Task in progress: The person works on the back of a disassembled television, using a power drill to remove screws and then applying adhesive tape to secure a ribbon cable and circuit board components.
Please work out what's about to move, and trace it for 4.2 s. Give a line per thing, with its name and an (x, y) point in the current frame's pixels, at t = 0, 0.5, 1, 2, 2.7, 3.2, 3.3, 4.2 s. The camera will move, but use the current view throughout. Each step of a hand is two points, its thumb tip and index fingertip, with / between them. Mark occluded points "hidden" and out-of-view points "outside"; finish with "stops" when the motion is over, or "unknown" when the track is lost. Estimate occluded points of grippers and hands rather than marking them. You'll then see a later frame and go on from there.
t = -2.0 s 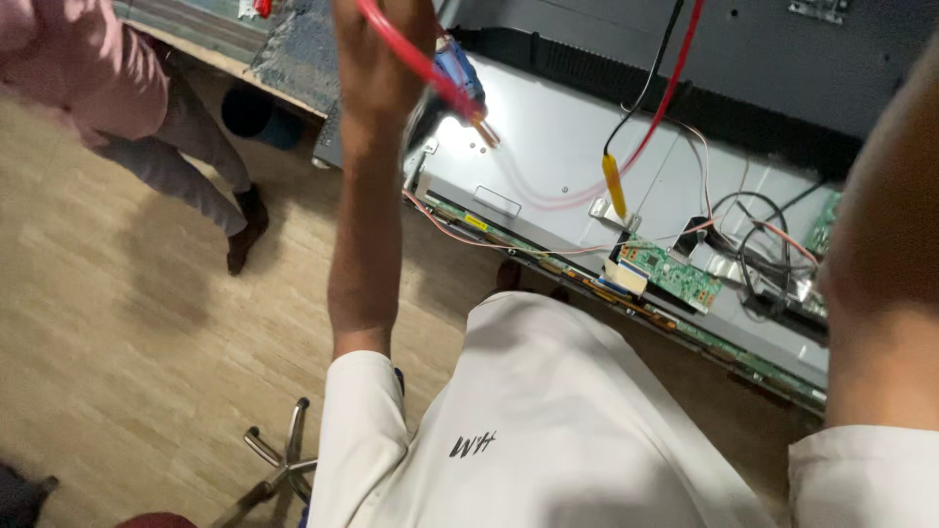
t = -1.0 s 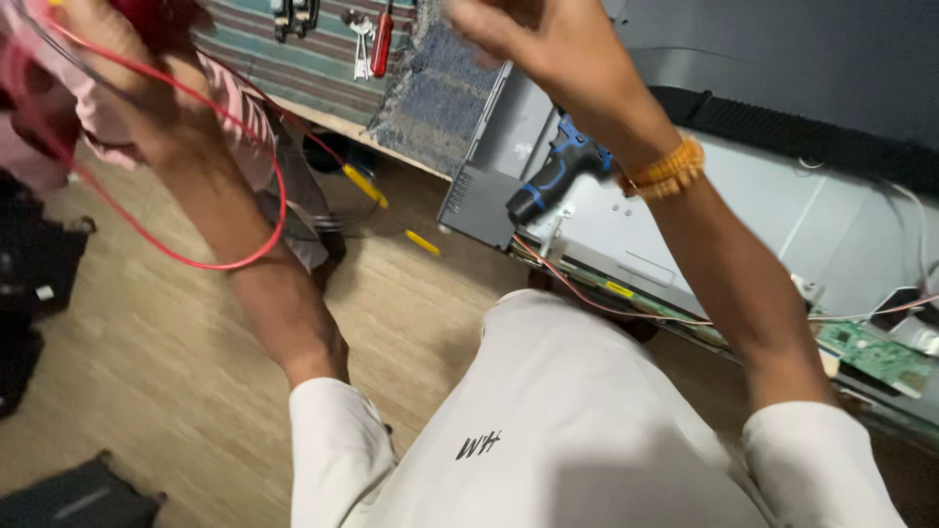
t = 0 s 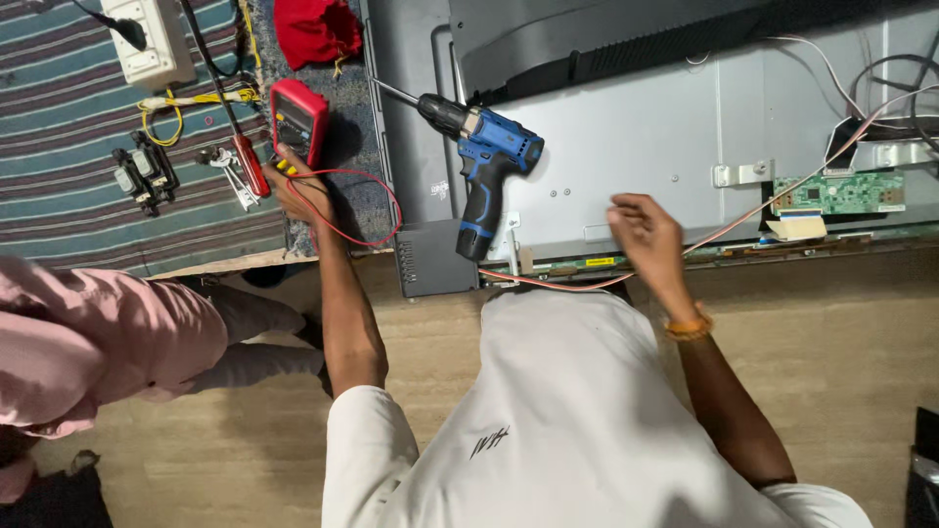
blue cordless drill: (493, 148) (480, 145) (478, 136) outside (283, 11) stops
red and white wire: (704, 241) (704, 241) (704, 241) (704, 241) (704, 241) (638, 265) (645, 253) (634, 132)
left hand: (282, 147)/(272, 160) (306, 206)/(270, 191) (339, 199)/(320, 185) (336, 203)/(319, 200) (347, 210)/(319, 199) (353, 277)/(337, 227) (355, 267)/(325, 243) (621, 250)/(619, 245)
right hand: (608, 211)/(612, 192) (470, 177)/(498, 108) (468, 164)/(504, 118) outside (364, 89)/(366, 76) (657, 228)/(657, 217) (698, 244)/(700, 233) (846, 280)/(847, 267)

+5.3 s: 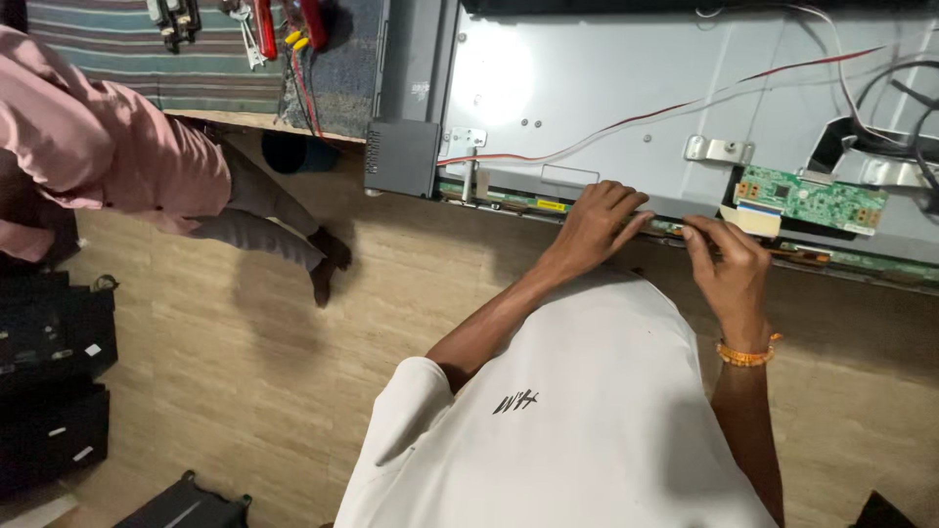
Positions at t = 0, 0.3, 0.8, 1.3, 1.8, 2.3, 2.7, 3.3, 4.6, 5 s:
red and white wire: (646, 117) (646, 117) (647, 121) (615, 75) (621, 83) (637, 61) stops
left hand: (646, 217)/(642, 195) (610, 195)/(607, 176) (458, 162)/(463, 144) (461, 147)/(461, 143) (473, 144)/(477, 129) (598, 283)/(587, 274) (608, 303)/(597, 301) (753, 359)/(740, 330) (755, 354)/(735, 356) (718, 352)/(706, 367)
right hand: (686, 229)/(689, 217) (669, 232)/(672, 221) (654, 228)/(657, 217) (640, 226)/(643, 215) (662, 233)/(666, 220) (679, 280)/(685, 270) (690, 339)/(691, 326) (839, 385)/(820, 356) outside outside

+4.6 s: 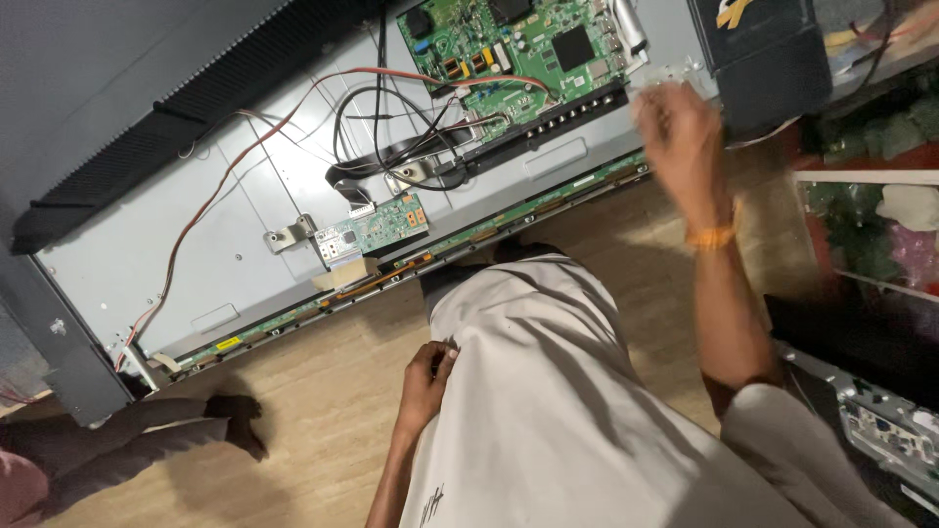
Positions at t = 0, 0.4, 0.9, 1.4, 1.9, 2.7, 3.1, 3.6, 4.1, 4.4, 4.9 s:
blue and white soldering iron: (628, 26) (641, 11) (747, 18) (779, 36) (806, 52) outside outside outside outside outside outside
white ribbon cable with narrow circuit board: (731, 12) (731, 12) (731, 12) (731, 12) (731, 12) outside outside (668, 198) (620, 252) (643, 233) (732, 163)
left hand: (449, 350)/(446, 357) (443, 356)/(448, 371) (446, 347)/(451, 357) (434, 350)/(441, 360) (434, 337)/(442, 347) (699, 220)/(685, 214) (838, 120)/(808, 13) (608, 120)/(630, 121) (561, 190)/(585, 186) (582, 173)/(607, 170) (632, 145)/(639, 138)
right hand: (632, 113)/(638, 104) (641, 36)/(650, 23) outside unknown

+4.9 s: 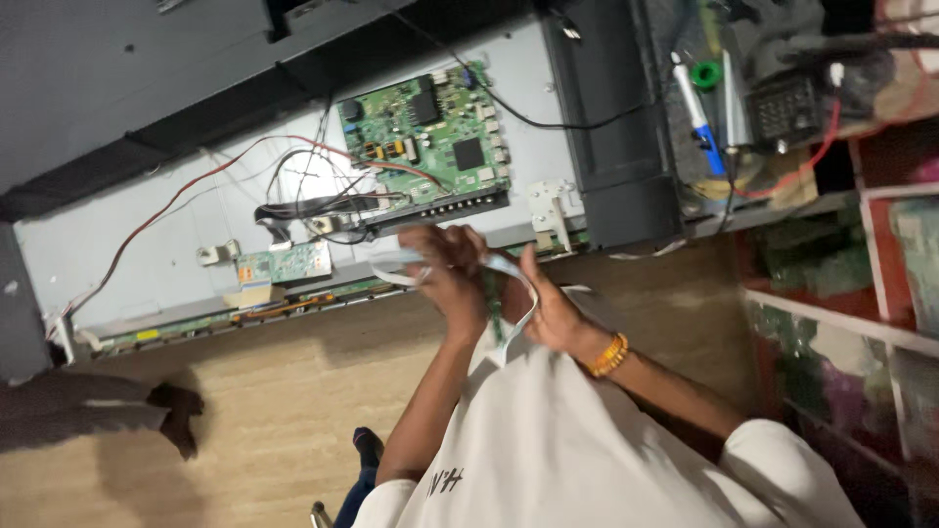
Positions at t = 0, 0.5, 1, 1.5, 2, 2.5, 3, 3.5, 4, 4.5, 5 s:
white ribbon cable with narrow circuit board: (491, 271) (512, 275) (549, 241) (474, 249) (284, 404) outside outside outside outside outside outside
left hand: (431, 241)/(447, 236) (542, 270)/(511, 213) (545, 324)/(543, 281) (474, 299)/(483, 287) (262, 402)/(268, 357) outside outside outside outside outside outside
right hand: (536, 244)/(480, 260) (541, 218)/(522, 212) (563, 188)/(543, 195) (483, 199)/(477, 200) (301, 386)/(290, 373) outside outside outside outside outside outside

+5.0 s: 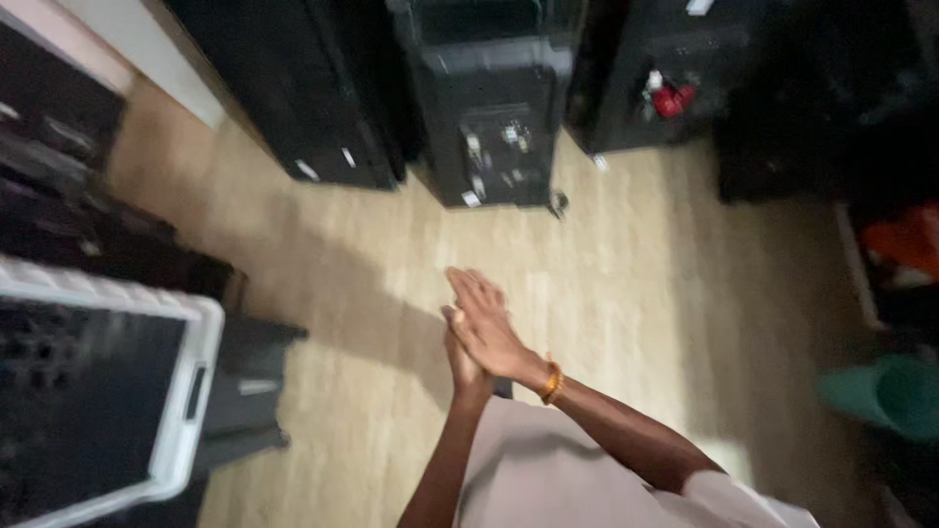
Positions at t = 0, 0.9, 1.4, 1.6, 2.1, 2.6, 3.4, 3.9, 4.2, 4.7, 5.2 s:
white ribbon cable with narrow circuit board: (578, 292) outside hidden hidden hidden hidden hidden hidden hidden hidden hidden
left hand: (460, 319)/(467, 297) (433, 95)/(436, 106) (418, 191)/(422, 210) (443, 163)/(448, 178) (541, 274)/(529, 283) outside outside outside outside unknown
right hand: (454, 313)/(450, 273) outside outside (547, 161)/(548, 167) (590, 459)/(591, 459) outside outside outside outside unknown

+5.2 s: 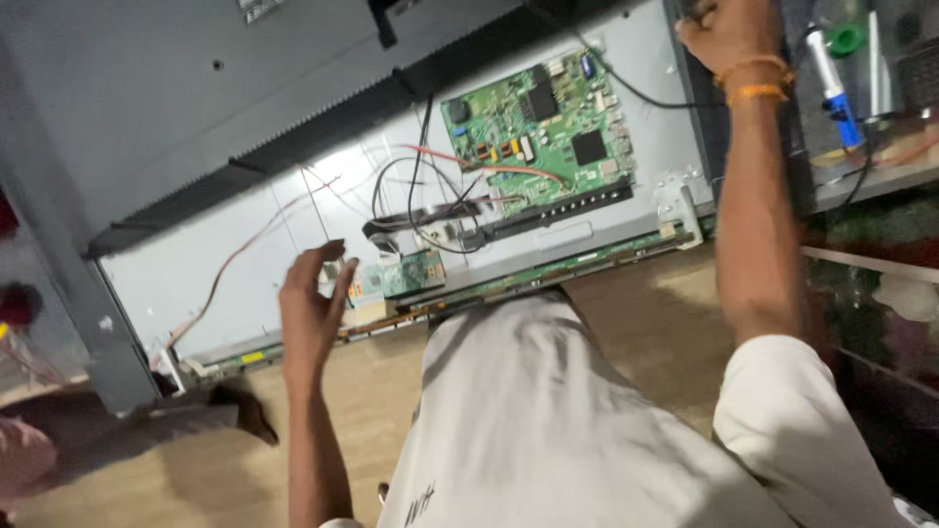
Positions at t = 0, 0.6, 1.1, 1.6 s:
left hand: (352, 264)/(339, 250) (396, 294)/(395, 283) (542, 280)/(535, 271) (562, 263)/(556, 254)
right hand: (681, 30)/(695, 14) (734, 167)/(743, 156) unknown

